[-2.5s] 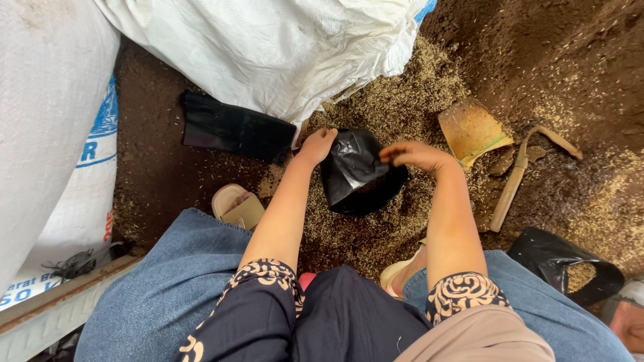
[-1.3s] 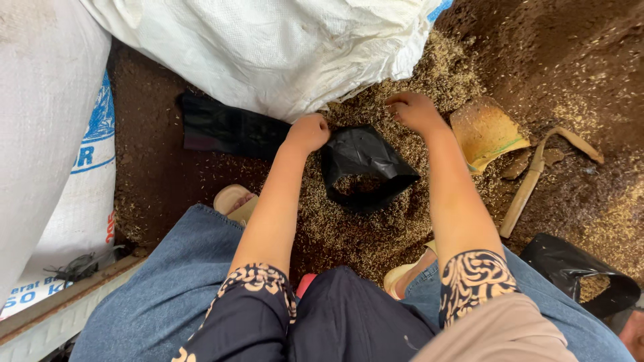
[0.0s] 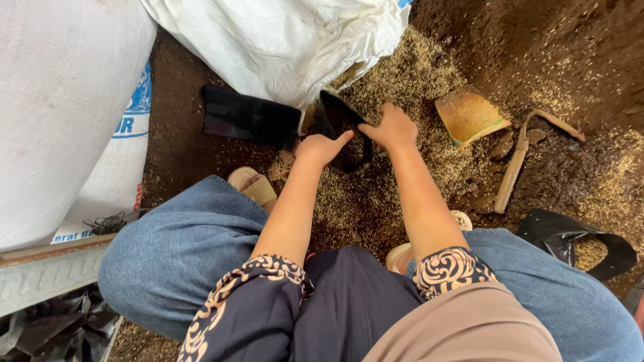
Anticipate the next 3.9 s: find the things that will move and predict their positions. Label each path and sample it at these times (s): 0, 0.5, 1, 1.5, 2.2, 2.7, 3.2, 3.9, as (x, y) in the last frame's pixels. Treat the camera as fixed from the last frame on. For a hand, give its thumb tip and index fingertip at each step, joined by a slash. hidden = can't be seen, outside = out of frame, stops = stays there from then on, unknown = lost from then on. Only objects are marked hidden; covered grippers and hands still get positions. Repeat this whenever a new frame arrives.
black polybag with soil mix: (344, 131) (342, 132) (350, 135) (350, 135) (350, 135) (350, 135) (358, 129) (365, 123)
yellow plastic scoop: (470, 115) (470, 115) (475, 121) (505, 145) (445, 172) (456, 146) (430, 106) (401, 89)
left hand: (349, 137)/(325, 157) (316, 124)/(310, 138) (342, 188)/(312, 174) (383, 184)/(353, 177) (411, 165)/(385, 166) (447, 125)/(444, 114) (345, 122)/(338, 117) (336, 112)/(332, 114)
right hand: (363, 131)/(383, 112) (379, 119)/(390, 126) (476, 137)/(480, 138) (538, 159)/(529, 124) (449, 171)/(473, 158) (471, 144)/(465, 146) (450, 110)/(453, 111) (408, 118)/(431, 76)

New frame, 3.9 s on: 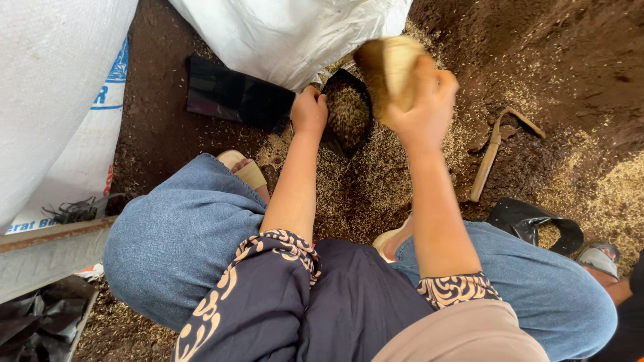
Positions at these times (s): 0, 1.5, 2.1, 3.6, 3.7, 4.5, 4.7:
black polybag with soil mix: (346, 113) (358, 112) (345, 114) (347, 127) (340, 119) stops
yellow plastic scoop: (389, 76) (445, 90) stops
left hand: (322, 96)/(318, 98) (325, 114)/(325, 119) (344, 116)/(342, 122) (342, 85)/(339, 85) (326, 90)/(321, 90) (323, 104)/(317, 99) (331, 101)/(328, 100)
right hand: (400, 104)/(425, 61) (335, 132)/(333, 130) (350, 134)/(349, 123) (361, 138)/(367, 152) (365, 120)/(371, 130) (385, 117)/(386, 114) (349, 117)/(349, 117)

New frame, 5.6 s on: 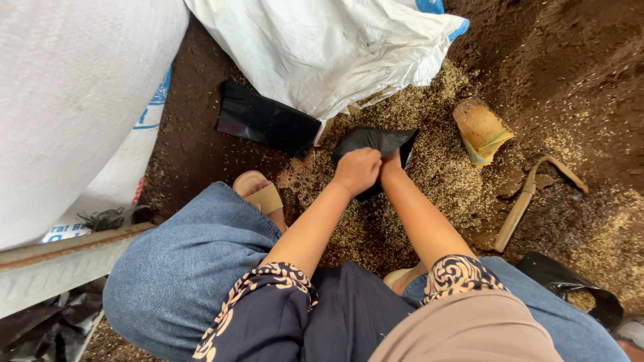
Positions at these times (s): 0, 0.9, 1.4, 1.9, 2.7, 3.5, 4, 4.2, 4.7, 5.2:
black polybag with soil mix: (374, 149) (365, 144) (365, 131) (376, 144) (376, 144) (376, 144) (387, 146) (372, 146) (376, 142) (373, 139)
yellow plastic scoop: (481, 131) (481, 131) (481, 131) (484, 117) (476, 143) (464, 161) (474, 116) (434, 108) (478, 108) (473, 125)
left hand: (379, 162)/(375, 162) (344, 135)/(330, 136) (330, 139)/(327, 143) (418, 153)/(411, 152) (430, 153)/(399, 150) (476, 162)/(473, 145) (388, 108)/(377, 96) (354, 128)/(343, 113) (353, 126)/(334, 120) (345, 136)/(340, 137)
right hand: (371, 163)/(372, 150) (360, 148)/(350, 140) (388, 143)/(390, 157) (495, 135)/(512, 145) (507, 164)/(506, 143) (482, 162)/(481, 160) (501, 125)/(497, 120) (456, 127)/(476, 105) (480, 137)/(525, 113) (403, 136)/(404, 146)

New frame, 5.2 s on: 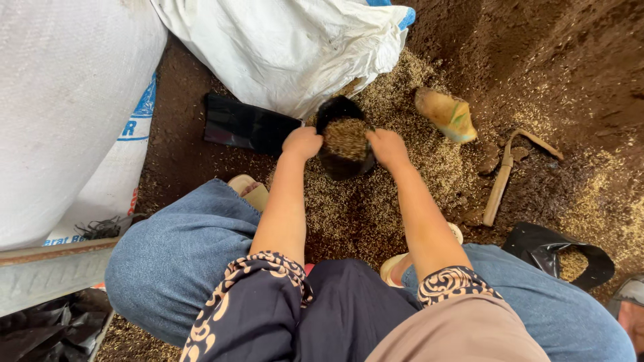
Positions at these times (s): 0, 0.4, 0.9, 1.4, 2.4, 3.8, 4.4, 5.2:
black polybag with soil mix: (344, 138) (348, 135) (335, 128) (340, 140) (335, 143) (608, 235) (595, 232) (574, 229)
left hand: (317, 138)/(314, 140) (317, 123)/(314, 126) (315, 158)/(309, 163) (325, 153)/(311, 163) (316, 134)/(297, 122) (370, 137)/(367, 136) (323, 146)/(318, 153) (271, 132)/(268, 133)
right hand: (371, 131)/(375, 141) (379, 148)/(381, 160) (332, 159)/(319, 140) (379, 122)/(380, 111) (339, 171)/(354, 153) (579, 239)/(591, 249) (460, 139)/(455, 131) (305, 139)/(306, 135)

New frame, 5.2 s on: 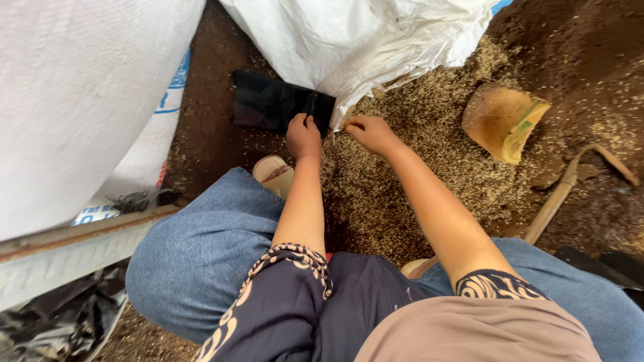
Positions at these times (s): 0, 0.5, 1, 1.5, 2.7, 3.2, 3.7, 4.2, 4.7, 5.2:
stack of flat black polybags: (283, 104) (345, 109) (364, 137) (395, 138) (297, 151) stops
empty black polybag: hidden hidden hidden hidden (369, 112) (423, 148) (413, 144) (411, 146) (410, 126) (424, 140)
left hand: (311, 116)/(307, 116) (354, 103)/(355, 102) (376, 128)/(377, 125) (355, 126)/(348, 135) (328, 113)/(328, 114) (416, 140)/(412, 124) (405, 130)/(404, 119) (418, 138)/(415, 129) (402, 127)/(397, 128) (387, 110)/(395, 124)
right hand: (349, 130)/(348, 124) (366, 89)/(345, 98) (385, 128)/(376, 124) (437, 127)/(431, 128) (417, 113)/(411, 113) (434, 115)/(427, 115) (413, 131)/(414, 125) (415, 126)/(411, 126) (414, 122)/(417, 121) (452, 129)/(454, 129)

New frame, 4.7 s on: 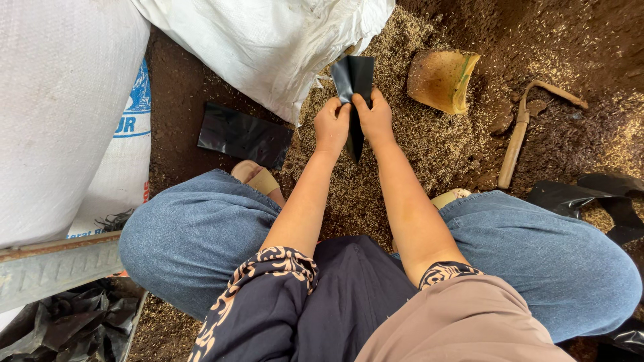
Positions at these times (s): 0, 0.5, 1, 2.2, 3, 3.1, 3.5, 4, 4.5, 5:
empty black polybag: (354, 103) (368, 111) (355, 110) (375, 106) (362, 119) (363, 118) (366, 119) (360, 127) (359, 119) (369, 121)
left hand: (347, 105)/(344, 108) (323, 89)/(337, 102) (316, 96)/(319, 106) (338, 116)/(333, 109) (342, 118)/(335, 110) (331, 119)/(328, 111) (332, 112)/(333, 99) (339, 112)/(338, 98) (342, 114)/(326, 105) (344, 118)/(328, 104)
right hand: (357, 98)/(361, 98) (388, 94)/(391, 95) (395, 98)/(397, 97) (414, 92)/(420, 88) (377, 109)/(384, 103) (400, 110)/(402, 105) (392, 119)/(400, 87) (379, 111)/(381, 104) (385, 119)/(396, 104) (400, 126)/(413, 107)

